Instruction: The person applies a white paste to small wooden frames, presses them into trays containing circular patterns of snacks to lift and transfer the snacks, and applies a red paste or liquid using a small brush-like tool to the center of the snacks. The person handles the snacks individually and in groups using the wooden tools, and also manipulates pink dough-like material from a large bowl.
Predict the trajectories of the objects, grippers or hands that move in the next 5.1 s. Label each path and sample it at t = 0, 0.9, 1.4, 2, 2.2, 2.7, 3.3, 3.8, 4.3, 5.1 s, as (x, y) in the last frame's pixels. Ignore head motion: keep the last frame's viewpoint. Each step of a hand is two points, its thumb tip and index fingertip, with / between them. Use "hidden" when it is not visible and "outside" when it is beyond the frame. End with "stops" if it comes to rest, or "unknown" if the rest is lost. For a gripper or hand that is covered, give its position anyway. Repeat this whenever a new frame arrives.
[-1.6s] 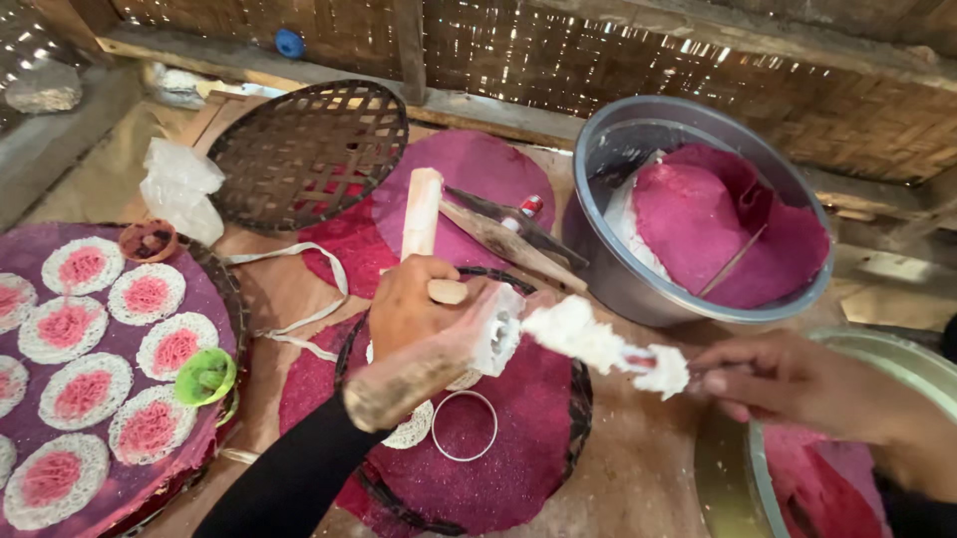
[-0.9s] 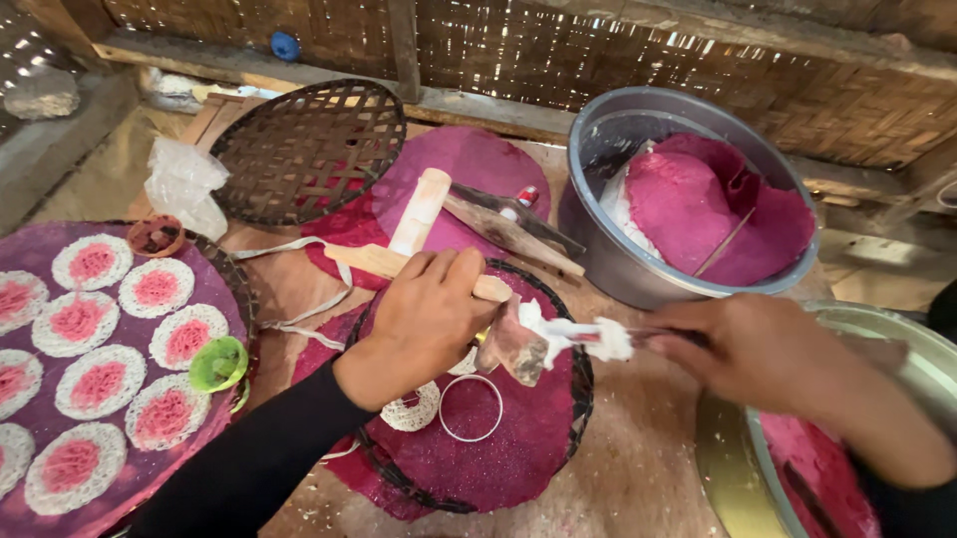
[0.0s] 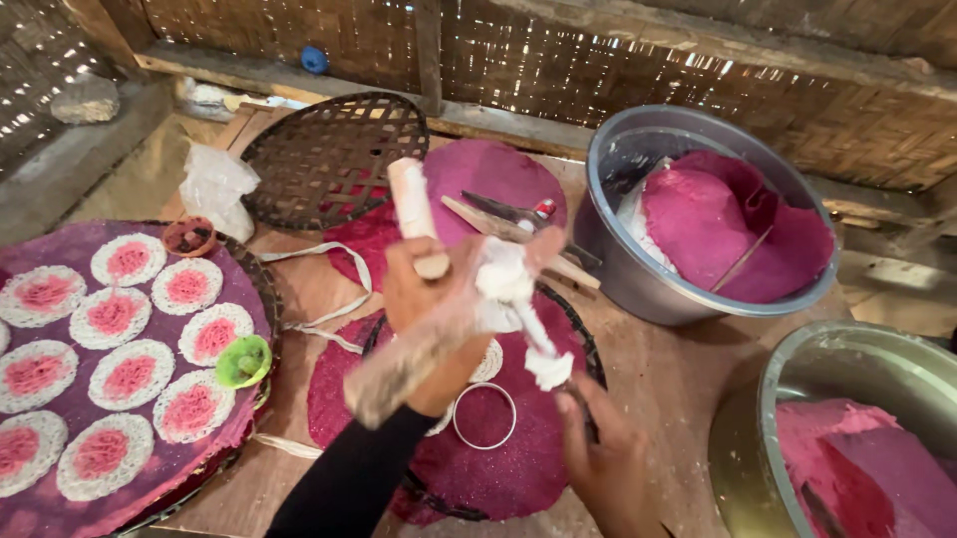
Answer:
wooden press barrel with brass nozzle: (471, 311) (376, 323) (477, 406) (518, 493) (499, 451) (599, 369) (533, 395) (447, 389) (445, 387) (441, 404)
wooden plunger with crossbar handle: (422, 236) (506, 438) (671, 421) (607, 491) (586, 450) (676, 381) (594, 395) (551, 359) (487, 359) (480, 377)
wooden-handled spatula: (550, 366) (711, 274) stops
small round bamboo tray with magenta cloth: (486, 400) (486, 400) (486, 400) (486, 400) (486, 400) (473, 386) (456, 373) stops
left hand: (522, 301)/(500, 262) (402, 260)/(411, 247) (499, 424)/(499, 385) (548, 522)/(539, 491) (508, 485)/(506, 459) outside/(472, 523) (436, 522)/(458, 443) (249, 331)/(378, 242) (318, 339)/(362, 303) (336, 332)/(358, 332)
right hand: (567, 403)/(570, 380) (553, 381)/(436, 415) (657, 443)/(674, 360) (568, 537)/(601, 443) outside/(539, 487) (642, 482)/(585, 418) (624, 513)/(589, 452) (602, 398)/(553, 397) (582, 396)/(554, 398) (555, 412)/(543, 420)

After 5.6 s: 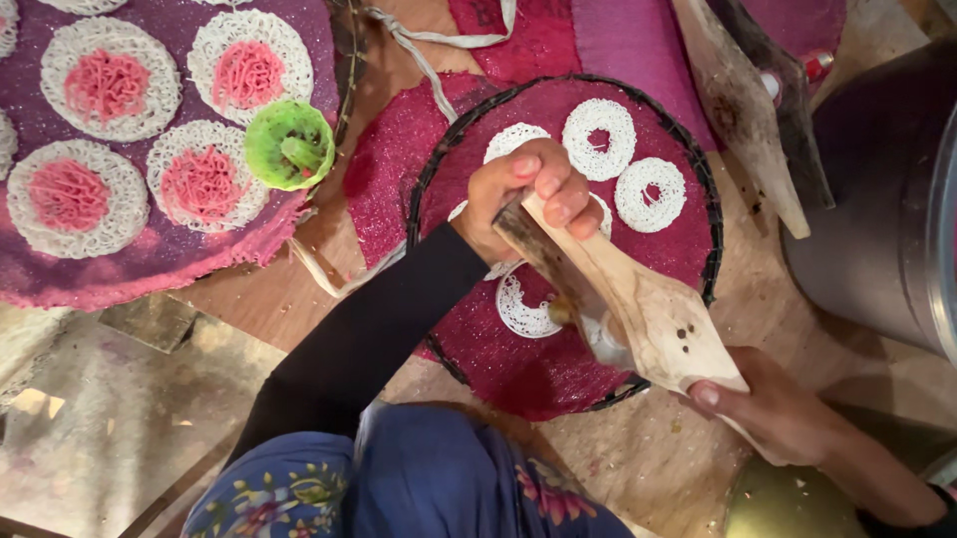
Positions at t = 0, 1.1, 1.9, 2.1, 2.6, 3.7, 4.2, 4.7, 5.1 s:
wooden press barrel with brass nozzle: (589, 311) (570, 268) (419, 289) (421, 291) (426, 281) (378, 286) (368, 290) (436, 328) (528, 323)
wooden plunger with crossbar handle: (655, 317) (639, 291) (476, 229) (454, 220) (455, 210) (395, 216) (378, 211) (511, 284) (616, 283)
white plastic ring: (531, 303) (531, 303) (522, 297) (520, 296) (515, 293) (529, 303) (447, 316) stops
left hand: (529, 161)/(536, 194) (514, 74)/(533, 158) (499, 291)/(480, 225) (480, 284)/(457, 220) (487, 290)/(461, 222) (446, 298)/(418, 233) (432, 299)/(405, 237) (501, 341)/(472, 250) (464, 459)/(496, 265)
right hand: (691, 391)/(682, 380) (668, 360)/(679, 331) (487, 302)/(508, 260) (492, 292)/(502, 273) (512, 283)/(514, 263) (526, 343)/(523, 271) (448, 359)/(470, 272) (700, 378)/(618, 298) (637, 434)/(585, 350)

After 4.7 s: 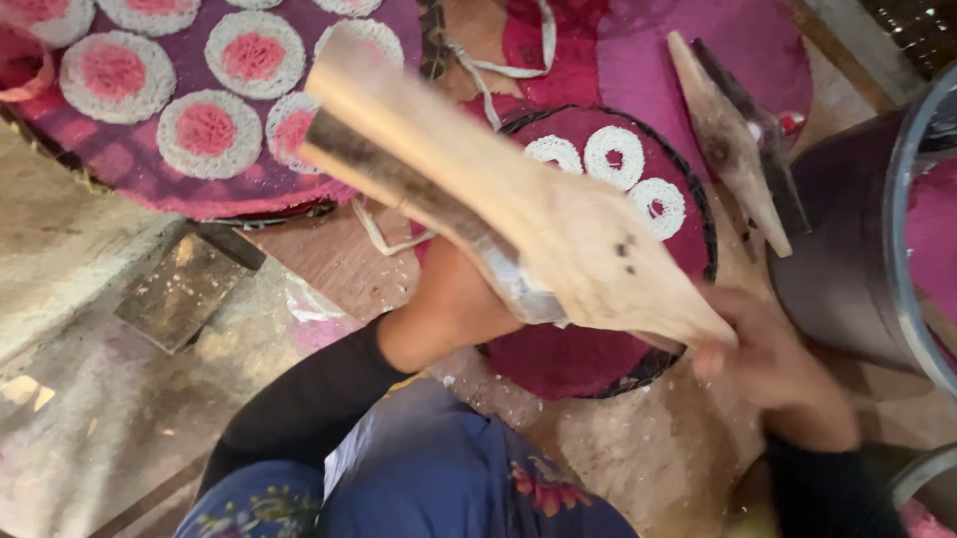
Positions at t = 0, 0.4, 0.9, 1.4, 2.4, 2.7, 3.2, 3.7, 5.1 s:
wooden press barrel with brass nozzle: (505, 281) (571, 305) (499, 296) (491, 305) (463, 309) (473, 254) (433, 232) (464, 275) (479, 227)
wooden plunger with crossbar handle: (576, 247) (654, 271) (543, 276) (535, 285) (506, 293) (542, 266) (507, 228) (481, 222) (475, 162)
white plastic ring: (487, 303) (484, 302) (482, 301) (482, 301) (482, 301) (482, 301) (482, 301) (513, 315) (553, 254)
small round bamboo tray with magenta cloth: (580, 251) (580, 251) (580, 251) (580, 251) (580, 251) (580, 251) (580, 251) (580, 251) (584, 326)
left hand: (569, 285)/(560, 199) (558, 341)/(603, 182) (352, 189)/(394, 212) (358, 182)/(389, 217) (340, 183)/(359, 226) (383, 146)/(406, 194) (536, 270)/(519, 211) (518, 275)/(492, 215) (518, 231)/(512, 189)
right hand: (736, 332)/(656, 283) (673, 395)/(617, 339) (600, 319)/(584, 301) (584, 325)/(603, 340) (549, 333)/(587, 341) (588, 313)/(614, 305) (555, 305)/(547, 275) (496, 347)/(530, 267) (721, 408)/(710, 394)

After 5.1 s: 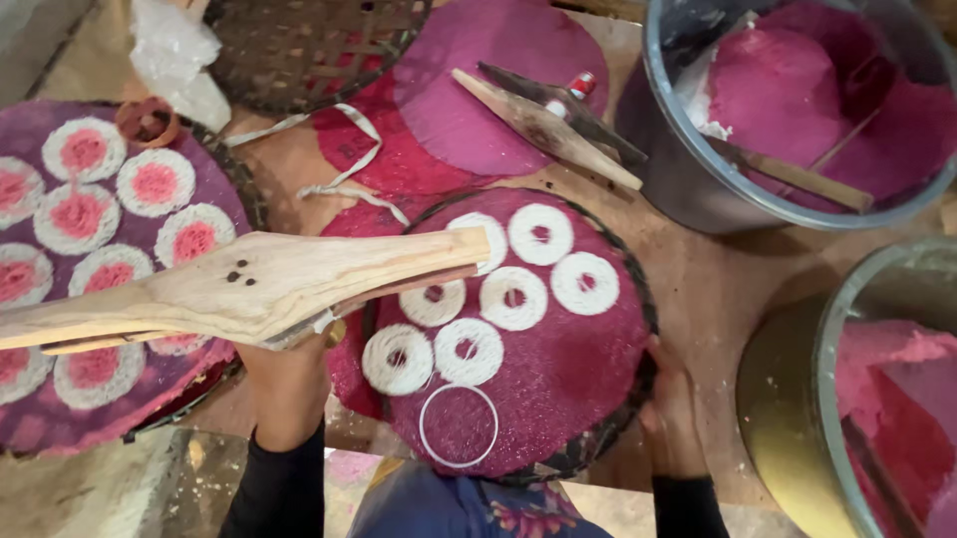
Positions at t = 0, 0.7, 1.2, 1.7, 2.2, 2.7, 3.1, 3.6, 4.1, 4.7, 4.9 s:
wooden press barrel with brass nozzle: (292, 332) (410, 366) (511, 395) (488, 376) (498, 389) (467, 314) (480, 282) (477, 275) (492, 236) (509, 170) (517, 158)
wooden plunger with crossbar handle: (251, 287) (417, 301) (602, 433) (621, 449) (717, 213) (441, 168) (433, 158) (424, 171) (467, 130) (469, 80) (498, 83)
wooden-handled spatula: (778, 172) (778, 172) (778, 172) (778, 172) (763, 157) (751, 144) (807, 71) (797, 25) (800, 105) (850, 72) (768, 200)
small round bamboo tray with magenta cloth: (508, 332) (527, 295) stops
left hand: (330, 314)/(304, 285) (443, 321)/(429, 289) (564, 410)/(571, 379) (453, 416)/(475, 383) (513, 422)/(533, 309) (422, 291)/(404, 228) (391, 242)/(399, 219) (413, 242)/(409, 214) (475, 218)/(454, 166) (537, 151)/(514, 121) (574, 169)/(554, 129)
right hand: (647, 333)/(633, 326) (679, 425)/(673, 420) (800, 177)/(767, 150) (625, 391)/(666, 435) (766, 145)/(755, 141) (756, 162)/(770, 165) (800, 79)/(794, 74) (734, 65)/(744, 64) (739, 122)/(744, 123) (879, 110)/(866, 96) (788, 221)/(764, 221)

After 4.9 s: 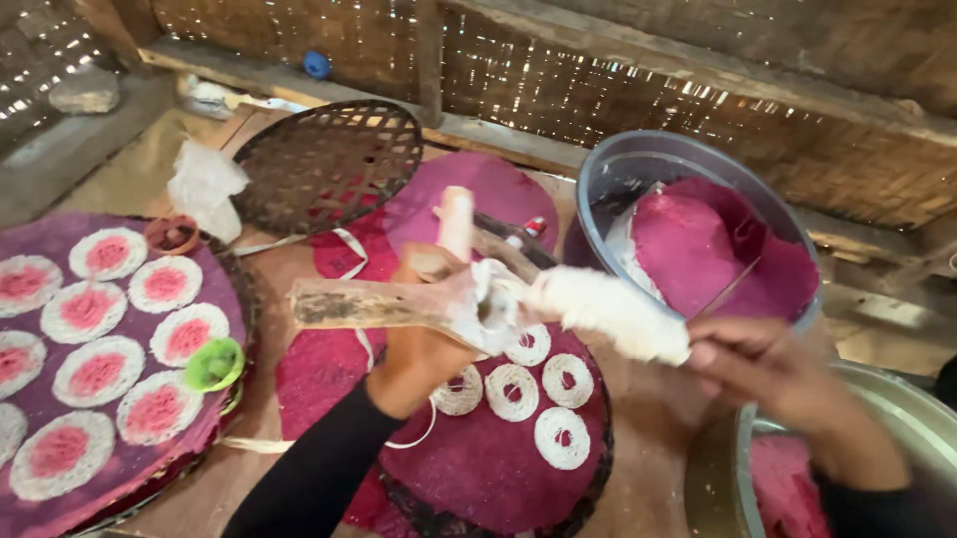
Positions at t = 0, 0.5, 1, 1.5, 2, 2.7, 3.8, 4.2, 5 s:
wooden press barrel with brass nozzle: (464, 306) (463, 362) (464, 350) (354, 321) (311, 386) (420, 478) (455, 412) (374, 417) (367, 427)
wooden plunger with crossbar handle: (449, 251) (417, 273) (406, 282) (369, 246) (460, 477) (610, 476) (507, 368) (409, 381) (400, 395)
wooden-handled spatula: (665, 341) (530, 387) (560, 403) (668, 321) stops
left hand: (510, 315)/(492, 285) (481, 332)/(475, 329) (524, 357)/(491, 324) (479, 344)/(454, 311) (446, 345)/(427, 317) (445, 514)/(442, 463) (218, 352)/(323, 257) (209, 370)/(284, 316) (220, 365)/(257, 374)
right hand: (689, 356)/(674, 355) (553, 426)/(544, 383) (561, 424)/(569, 403) (691, 368)/(702, 375) (523, 405)/(520, 382) (566, 530)/(615, 423) (551, 420)/(520, 412) (485, 394)/(474, 414) (469, 411)/(470, 416)

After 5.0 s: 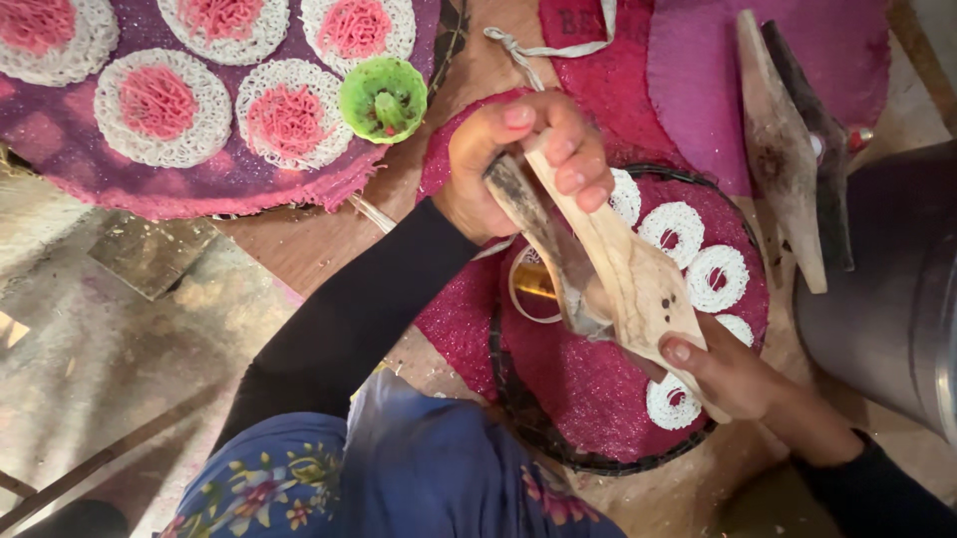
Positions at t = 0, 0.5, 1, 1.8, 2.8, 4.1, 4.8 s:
wooden press barrel with brass nozzle: (576, 287) (601, 303) (564, 285) (559, 232) (529, 252) (550, 310) (534, 277)
wooden plunger with crossbar handle: (640, 287) (660, 302) (615, 281) (614, 185) (554, 183) (614, 298) (594, 250)
white plastic ring: (543, 284) (543, 284) (543, 284) (563, 286) (605, 384) (632, 408) (713, 442)
small round bamboo tray with magenta cloth: (628, 317) (628, 317) (628, 317) (628, 317) (628, 317) (628, 317) (603, 314)
left hand: (519, 116)/(545, 159) (545, 132)/(550, 177) (498, 96)/(512, 148) (622, 251)/(625, 186) (578, 271)/(574, 208) (617, 336)/(624, 283) (608, 300)/(610, 240)
right hand: (667, 341)/(633, 323) (674, 350)/(669, 352) (635, 332)/(645, 366) (564, 324)/(592, 247) (555, 399)/(643, 346) (575, 403)/(577, 390) (748, 394)/(739, 382)

